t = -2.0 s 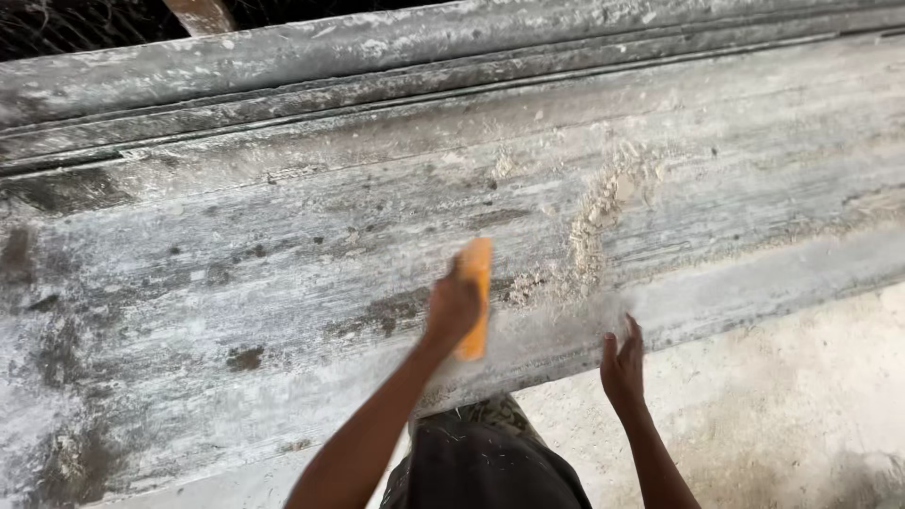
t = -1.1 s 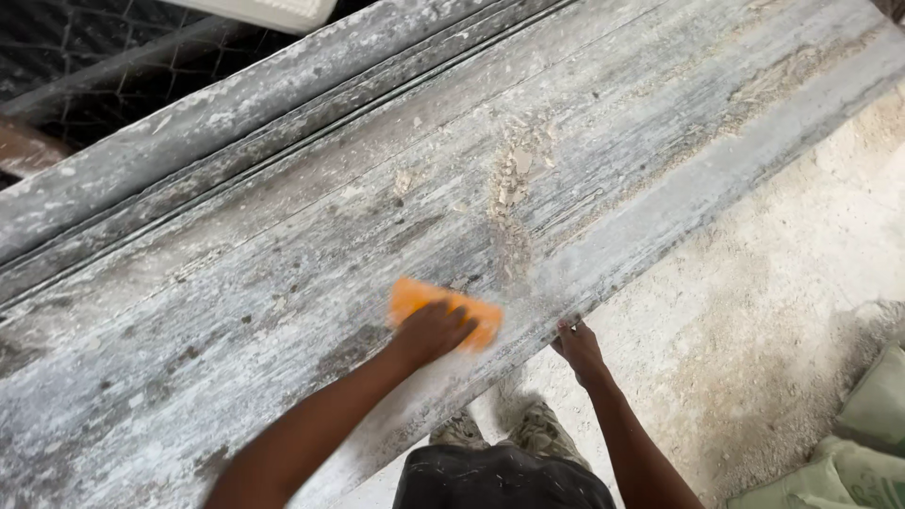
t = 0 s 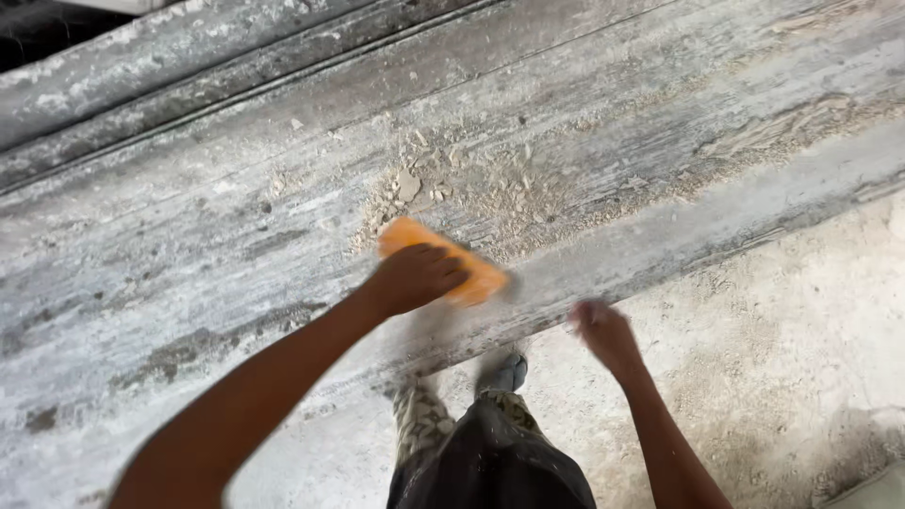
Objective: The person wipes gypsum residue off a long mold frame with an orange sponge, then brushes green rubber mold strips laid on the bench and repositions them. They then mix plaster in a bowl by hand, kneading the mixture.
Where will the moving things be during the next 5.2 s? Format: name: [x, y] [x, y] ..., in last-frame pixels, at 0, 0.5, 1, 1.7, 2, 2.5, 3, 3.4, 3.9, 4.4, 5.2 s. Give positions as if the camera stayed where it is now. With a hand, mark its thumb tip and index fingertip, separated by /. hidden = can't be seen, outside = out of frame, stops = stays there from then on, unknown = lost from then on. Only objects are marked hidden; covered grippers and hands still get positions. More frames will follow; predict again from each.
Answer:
orange plastic scraper: [444, 262] [513, 243] [335, 265] [424, 226] [213, 267] [343, 212] [525, 136] [360, 232] [610, 109] [491, 253] [338, 386]
left hand: [444, 285]/[460, 274] [524, 269]/[534, 259] [324, 264]/[315, 256] [411, 220]/[405, 205] [195, 250]/[196, 246] [332, 197]/[329, 192] [532, 120]/[526, 119] [356, 220]/[359, 215] [596, 93]/[572, 84] [487, 244]/[486, 241] [332, 383]/[319, 379]
right hand: [577, 309]/[574, 307] [600, 261]/[607, 238] [595, 254]/[615, 227] [512, 231]/[523, 200] [499, 241]/[510, 206] [575, 219]/[585, 195] [624, 177]/[630, 154] [662, 176]/[662, 145] [668, 172]/[670, 140] [654, 177]/[653, 144] [708, 256]/[721, 228]

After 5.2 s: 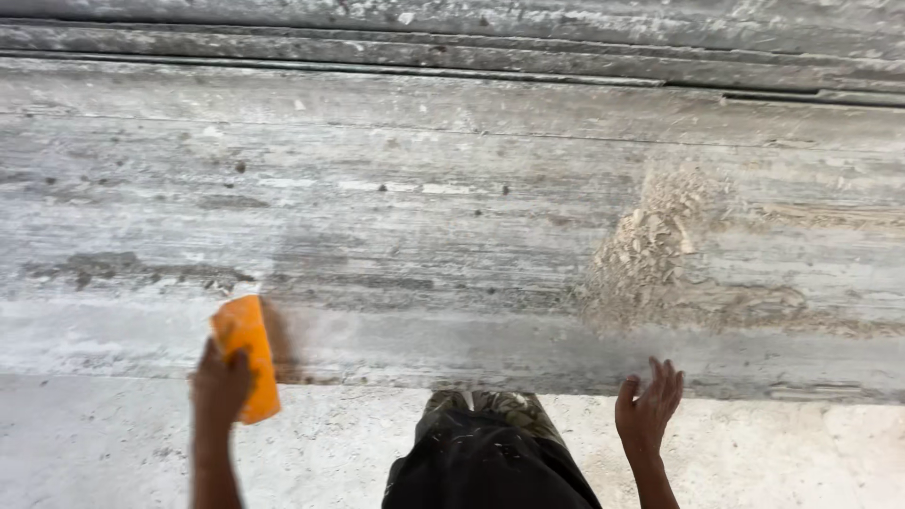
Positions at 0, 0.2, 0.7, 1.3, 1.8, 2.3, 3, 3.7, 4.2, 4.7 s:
orange plastic scraper: [246, 358] [407, 341] [477, 373] [610, 379] [696, 397] [731, 411] [778, 389] [628, 329] [469, 327] [621, 319]
left hand: [240, 353]/[232, 344] [430, 337]/[414, 306] [462, 390]/[496, 388] [600, 393]/[612, 390] [690, 413]/[697, 408] [730, 420]/[733, 412] [770, 403]/[785, 396] [614, 338]/[633, 336] [459, 345]/[485, 337] [614, 330]/[610, 325]
right hand: [631, 379]/[653, 359] [598, 368]/[622, 349] [643, 420]/[645, 417] [695, 424]/[689, 412] [756, 425]/[731, 411] [794, 429]/[756, 406] [812, 456]/[783, 437] [757, 356]/[768, 342] [764, 344]/[785, 333] [807, 363]/[821, 352]

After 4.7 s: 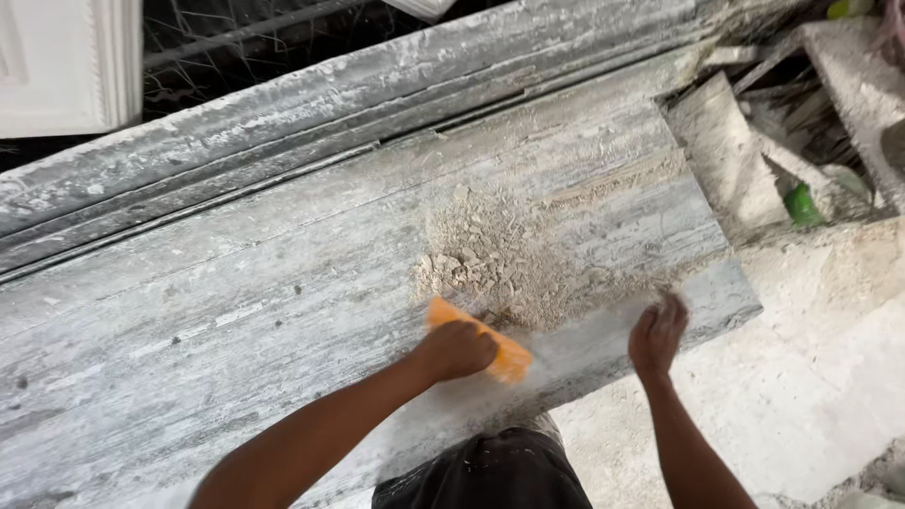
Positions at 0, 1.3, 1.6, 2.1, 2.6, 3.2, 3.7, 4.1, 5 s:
orange plastic scraper: [479, 339] [528, 334] [643, 257] [553, 373] [688, 288] [716, 254] [361, 339] [544, 256] [500, 215]
left hand: [476, 353]/[472, 350] [530, 347]/[534, 340] [647, 277]/[645, 274] [557, 393]/[572, 382] [688, 308]/[699, 298] [725, 264]/[732, 256] [348, 343]/[327, 336] [535, 246]/[512, 225] [489, 208]/[472, 186]
right hand: [654, 307]/[664, 290] [679, 317]/[686, 301] [683, 323]/[694, 307] [742, 366]/[738, 345] [746, 334]/[699, 327] [776, 308]/[741, 300] [644, 253]/[648, 228] [649, 250]/[654, 225] [697, 268]/[714, 245]

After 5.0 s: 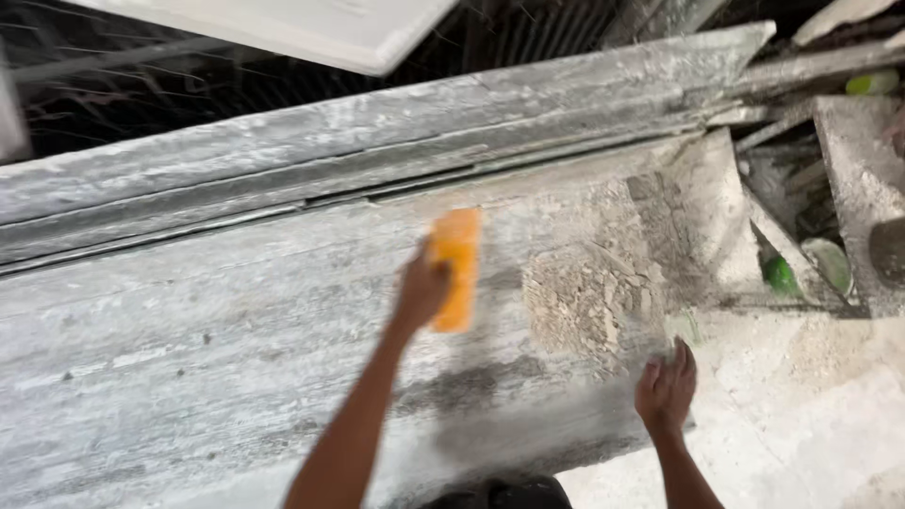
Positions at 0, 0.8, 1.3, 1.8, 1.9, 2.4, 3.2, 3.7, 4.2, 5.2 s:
orange plastic scraper: [454, 270] [486, 215] [503, 214] [456, 253] [389, 280] [540, 255] [486, 284] [486, 271] [578, 264] [629, 354]
left hand: [443, 262]/[429, 234] [467, 235]/[474, 220] [483, 225]/[498, 213] [458, 243]/[450, 223] [395, 262]/[389, 243] [538, 241]/[527, 212] [484, 263]/[473, 246] [485, 248]/[467, 231] [580, 242]/[560, 220] [663, 357]/[646, 319]
right hand: [653, 354]/[675, 332] [645, 362]/[664, 342] [645, 363]/[665, 342] [645, 364]/[662, 343] [643, 366]/[661, 345] [644, 363]/[662, 341] [628, 357]/[649, 335] [635, 340]/[656, 319] [636, 343]/[652, 321] [680, 349]/[668, 331]

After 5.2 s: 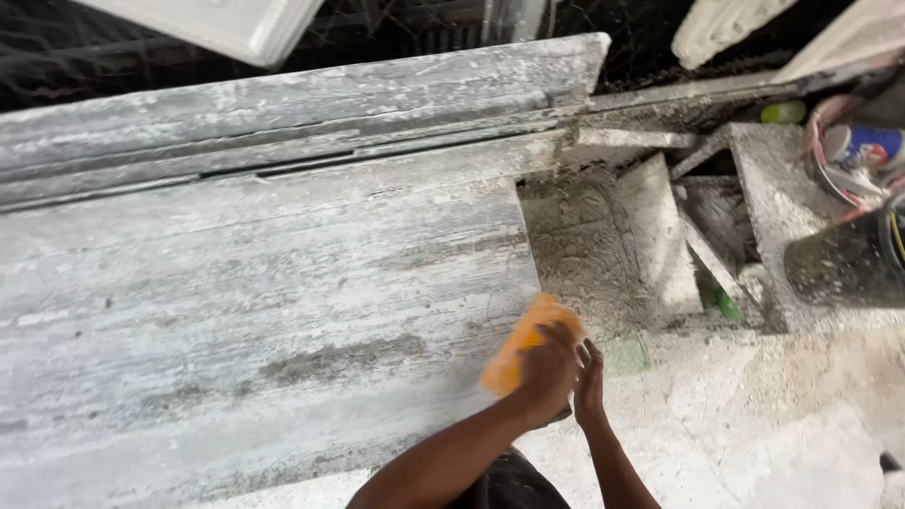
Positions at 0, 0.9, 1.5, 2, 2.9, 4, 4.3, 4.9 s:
orange plastic scraper: [532, 346] [576, 205] [274, 385] outside outside outside outside outside
left hand: [564, 350]/[547, 312] [579, 231]/[571, 226] [244, 373]/[250, 381] outside outside outside outside outside
right hand: [593, 350]/[589, 336] [529, 317]/[553, 294] [579, 284]/[596, 277] [275, 391]/[282, 388] outside outside outside outside

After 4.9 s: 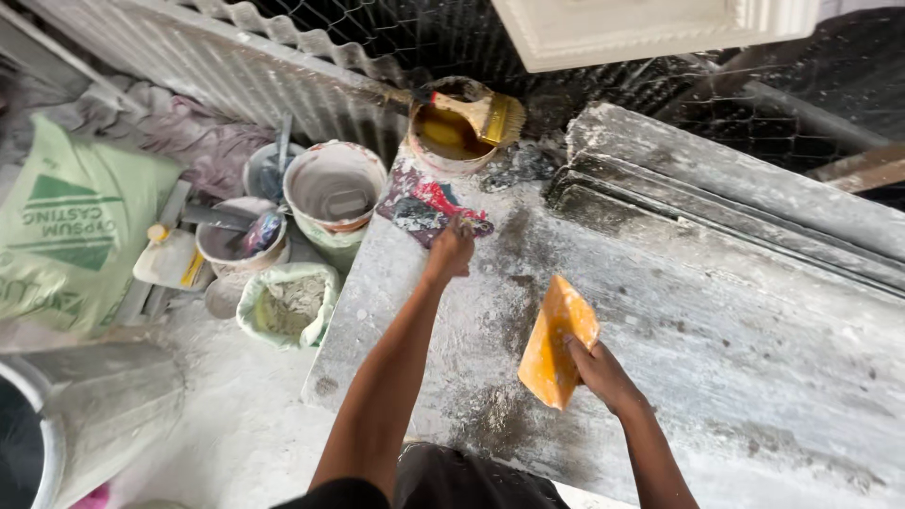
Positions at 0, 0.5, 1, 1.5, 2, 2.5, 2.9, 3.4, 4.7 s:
orange plastic scraper: [559, 341] [537, 323] [526, 315] [528, 315] [533, 316] [538, 319] [522, 305] [523, 305] [540, 329]
gray metal putty knife: [423, 218] [405, 377] [412, 381] [436, 355] [443, 373] [423, 366] [419, 330] [435, 293] [437, 204]
left hand: [466, 217]/[460, 216] [384, 437]/[384, 395] [388, 433]/[396, 393] [413, 399]/[418, 367] [422, 412]/[427, 381] [391, 416]/[406, 377] [403, 369]/[408, 339] [424, 321]/[424, 302] [417, 220]/[424, 196]
right hand: [571, 337]/[561, 339] [540, 336]/[541, 322] [530, 329]/[529, 321] [531, 325]/[530, 316] [535, 327]/[533, 315] [542, 332]/[540, 319] [525, 318]/[522, 309] [524, 317]/[523, 305] [539, 341]/[547, 323]

